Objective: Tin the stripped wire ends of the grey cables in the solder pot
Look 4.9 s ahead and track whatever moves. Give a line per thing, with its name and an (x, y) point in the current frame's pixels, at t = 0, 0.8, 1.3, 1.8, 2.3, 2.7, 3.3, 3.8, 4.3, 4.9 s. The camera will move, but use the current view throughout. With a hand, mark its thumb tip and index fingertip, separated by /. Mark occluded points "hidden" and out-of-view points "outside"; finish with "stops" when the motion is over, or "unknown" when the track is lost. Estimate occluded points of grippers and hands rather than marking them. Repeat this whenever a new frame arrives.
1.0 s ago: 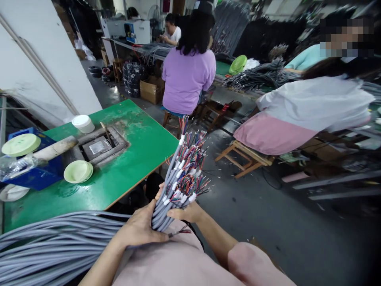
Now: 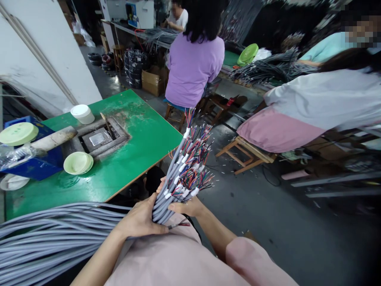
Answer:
bundle of grey cables: (98, 225) (94, 224) (94, 222) (36, 246) stops
single grey cable with stripped wires: hidden hidden hidden (165, 185) (159, 190) (164, 183) (161, 196) (132, 195) (127, 196) (126, 194)
left hand: (167, 231)/(165, 192) (161, 186)/(160, 172) (177, 156)/(173, 158) (164, 175)/(163, 179) (165, 175)/(164, 177) (167, 177)/(169, 173) (160, 171)/(164, 171) (118, 176)/(122, 177) (114, 174)/(117, 177) (113, 173)/(117, 176)

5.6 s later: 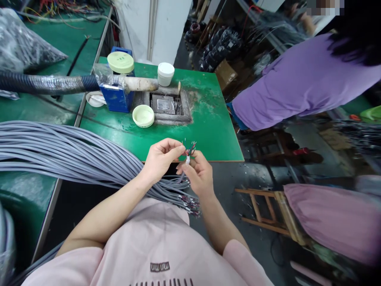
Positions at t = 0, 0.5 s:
single grey cable with stripped wires: (186, 167) (186, 158)
left hand: (188, 146)/(181, 149) (182, 152)/(179, 156)
right hand: (182, 163)/(182, 155) (183, 148)/(179, 148)

